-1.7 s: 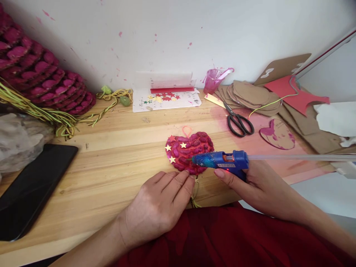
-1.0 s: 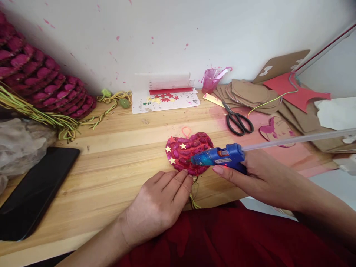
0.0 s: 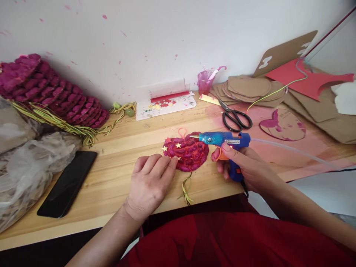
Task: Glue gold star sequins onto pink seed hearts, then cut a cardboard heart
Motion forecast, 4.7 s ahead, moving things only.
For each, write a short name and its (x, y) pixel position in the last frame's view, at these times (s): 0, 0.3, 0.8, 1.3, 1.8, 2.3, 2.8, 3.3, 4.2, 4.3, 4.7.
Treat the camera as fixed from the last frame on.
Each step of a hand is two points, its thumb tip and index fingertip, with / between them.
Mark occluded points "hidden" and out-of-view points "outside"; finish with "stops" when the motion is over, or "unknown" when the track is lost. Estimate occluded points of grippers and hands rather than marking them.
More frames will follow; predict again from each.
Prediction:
blue hot glue gun: (228, 140) (231, 141) (231, 141) (230, 141) (230, 142) (230, 141) (231, 141) (231, 142) (237, 145) stops
pink seed heart with tassel: (187, 153) (187, 153) (187, 153) (187, 153) (187, 153) (187, 153) (187, 153) (187, 153) (187, 153) (187, 153) (183, 176)
gold star sequin: (179, 158) (180, 158) (181, 159) (181, 159) (181, 158) (180, 159) (180, 159) (179, 160) (179, 165) (179, 165) (167, 190)
left hand: (170, 168)/(177, 159) (174, 167)/(180, 159) (175, 168)/(181, 160) (170, 169)/(180, 158) (170, 170)/(183, 162) (171, 172)/(182, 162) (174, 170)/(183, 162) (180, 170)/(183, 161) (176, 194)/(173, 192) (189, 185)/(180, 182) (170, 216)/(165, 220)
right hand: (220, 144)/(217, 160) (222, 146)/(218, 160) (223, 146)/(219, 161) (223, 146)/(219, 161) (222, 147)/(220, 162) (222, 147)/(217, 161) (221, 147)/(217, 159) (221, 149)/(217, 158) (227, 153)/(220, 161) stops

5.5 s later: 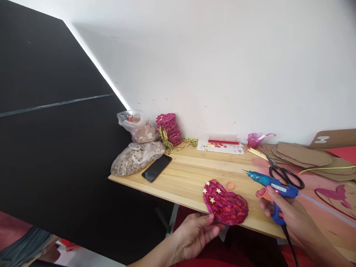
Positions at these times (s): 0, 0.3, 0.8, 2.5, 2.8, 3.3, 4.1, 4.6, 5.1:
pink seed heart with tassel: (225, 205) (225, 204) (223, 204) (164, 111) (165, 112) (166, 114) (169, 117) stops
left hand: (215, 214)/(218, 214) (221, 220)/(218, 231) (191, 218)/(192, 207) (159, 111)/(161, 113) unknown

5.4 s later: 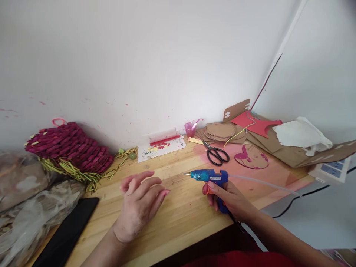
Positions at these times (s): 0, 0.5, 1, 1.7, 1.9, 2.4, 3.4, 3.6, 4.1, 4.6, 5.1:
blue hot glue gun: (213, 177) (211, 176) (240, 160) (261, 158) (261, 158) (259, 158) stops
left hand: (162, 188)/(164, 189) (168, 187)/(172, 189) (167, 186)/(168, 189) (168, 187)/(167, 189) (168, 187)/(167, 189) (167, 187)/(165, 190) (168, 187)/(166, 191) (165, 185)/(161, 195) (164, 183)/(165, 178) (161, 182)/(164, 178) (161, 182)/(162, 185)
right hand: (207, 183)/(205, 193) (207, 180)/(204, 192) (240, 161)/(235, 169) (258, 159)/(256, 160) (260, 158)/(255, 160) (264, 165)/(261, 158) (263, 161)/(270, 168) (261, 159)/(264, 164) (225, 137)/(224, 131) (224, 139)/(222, 133) (230, 131)/(230, 124)

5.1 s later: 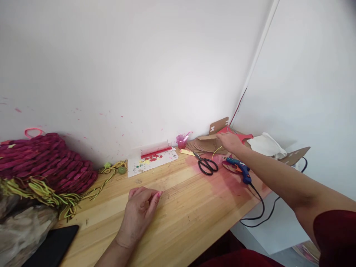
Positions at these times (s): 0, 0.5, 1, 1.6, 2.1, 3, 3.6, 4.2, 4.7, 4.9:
brown cardboard heart: (209, 138) (169, 200) (148, 177) (148, 176) (156, 179) (159, 170) (153, 167) (150, 169) (156, 172) (156, 173)
black scissors: (202, 162) (202, 162) (200, 161) (203, 162) (174, 168) (180, 167) (181, 165) (178, 167) stops
left hand: (158, 196)/(159, 200) (160, 195)/(162, 182) (143, 182)/(138, 173) (145, 184)/(140, 180) (150, 185)/(142, 184) (156, 191)/(157, 187) (156, 177)/(153, 169) (154, 177)/(146, 167) (144, 173)/(149, 172) (157, 181)/(154, 175)
right hand: (216, 143)/(216, 137) (192, 190)/(176, 186) (205, 165)/(204, 160) (198, 165)/(202, 172) (163, 177)/(169, 177) (167, 177)/(173, 180) (169, 172)/(173, 175) (167, 173)/(169, 176) (168, 175)/(175, 177) (168, 176)/(175, 179)

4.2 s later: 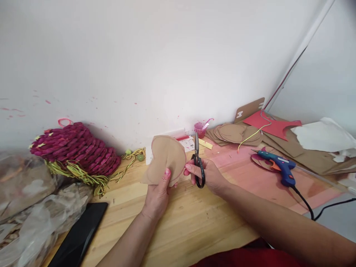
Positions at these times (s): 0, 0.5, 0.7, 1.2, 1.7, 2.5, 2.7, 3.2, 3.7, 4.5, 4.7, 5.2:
brown cardboard heart: (166, 159) (173, 163) (173, 164) (164, 157) (166, 158) (167, 159) stops
black scissors: (197, 159) (197, 159) (198, 159) (190, 165) (189, 166) (189, 164) (189, 164) (189, 165) (189, 166) (191, 167) (191, 168) (191, 164)
left hand: (170, 169)/(162, 157) (160, 164)/(166, 163) (174, 173)/(171, 165) (166, 166)/(161, 160) (167, 167)/(163, 161) (169, 168)/(165, 162) (170, 168)/(165, 163) (171, 168)/(166, 165) (172, 168)/(167, 164) (171, 168)/(165, 161) (171, 167)/(153, 151) (172, 169)/(148, 150)
right hand: (184, 166)/(187, 168) (186, 168)/(193, 170) (186, 169)/(194, 172) (187, 168)/(191, 179) (185, 172)/(191, 179) (186, 171)/(192, 178) (186, 171)/(193, 178) (186, 170)/(194, 179) (187, 170)/(195, 180) stops

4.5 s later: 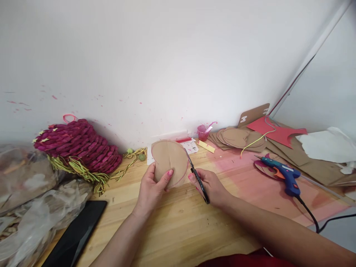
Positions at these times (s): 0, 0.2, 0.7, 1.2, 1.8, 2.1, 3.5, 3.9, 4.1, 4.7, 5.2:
left hand: (173, 171)/(167, 163) (173, 170)/(156, 152) (174, 172)/(150, 151) (175, 172)/(153, 150) (174, 171)/(153, 151) (174, 172)/(152, 152) (172, 173)/(154, 151) (171, 173)/(153, 150) (170, 173)/(152, 150) (171, 176)/(155, 150) (170, 174)/(156, 150)

